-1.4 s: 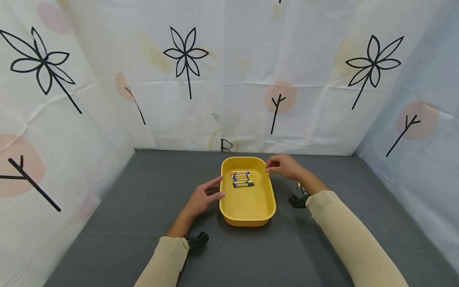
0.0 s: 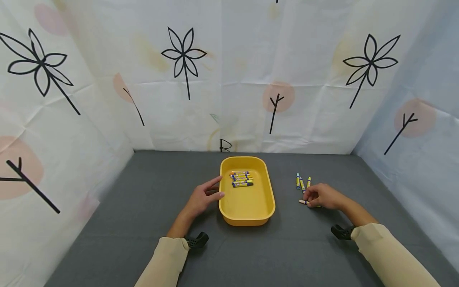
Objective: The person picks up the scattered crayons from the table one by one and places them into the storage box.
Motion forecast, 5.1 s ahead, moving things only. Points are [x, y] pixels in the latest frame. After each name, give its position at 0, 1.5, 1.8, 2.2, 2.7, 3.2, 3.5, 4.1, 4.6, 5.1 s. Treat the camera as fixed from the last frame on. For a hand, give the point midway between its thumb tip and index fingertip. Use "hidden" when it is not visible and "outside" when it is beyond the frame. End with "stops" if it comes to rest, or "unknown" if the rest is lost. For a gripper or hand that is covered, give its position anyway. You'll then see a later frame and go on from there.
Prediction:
pale peach crayon: [309, 204] [273, 163] [260, 164] [249, 170] [241, 181] [239, 188] stops
right hand: [306, 205] [270, 164] [257, 165] [246, 171] [237, 183] [236, 189] [237, 188] [250, 166] [277, 166] [295, 174]

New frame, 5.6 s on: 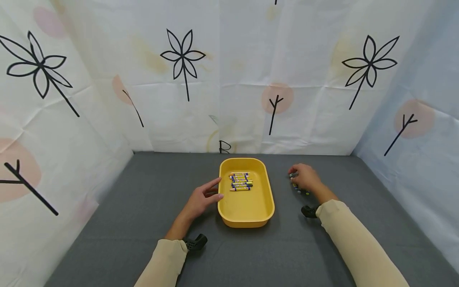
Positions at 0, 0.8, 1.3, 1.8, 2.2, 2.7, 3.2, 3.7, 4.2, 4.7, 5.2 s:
light blue crayon: [294, 183] [288, 185] [282, 166] [257, 161] [242, 173] [238, 190] stops
right hand: [290, 178] [282, 183] [277, 166] [251, 161] [237, 173] [231, 190] [232, 193] [236, 185] [255, 167] [285, 172] [295, 180]

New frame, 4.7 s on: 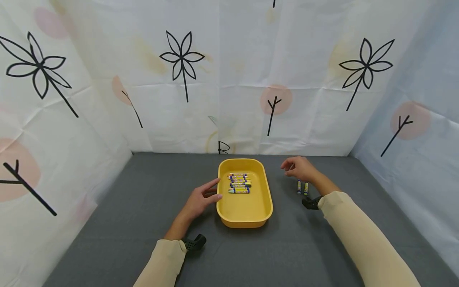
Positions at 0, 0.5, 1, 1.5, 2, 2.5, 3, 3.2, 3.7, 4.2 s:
gray-blue crayon: [299, 187] [299, 187] [296, 186] [293, 190] [284, 170] [259, 166] [240, 182] [239, 190] stops
right hand: [283, 172] [293, 180] [291, 182] [288, 189] [279, 171] [253, 166] [234, 183] [233, 191] [233, 195] [235, 188]

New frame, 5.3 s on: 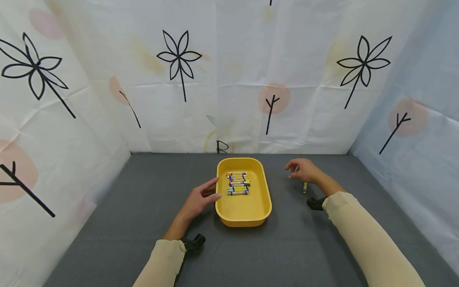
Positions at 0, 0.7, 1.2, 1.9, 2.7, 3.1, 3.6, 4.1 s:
yellow crayon: [305, 187] [305, 186] [299, 186] [276, 166] [244, 181] [239, 190] [237, 195] [237, 195]
right hand: [288, 174] [301, 183] [295, 184] [270, 166] [237, 182] [232, 191] [232, 195] [233, 196]

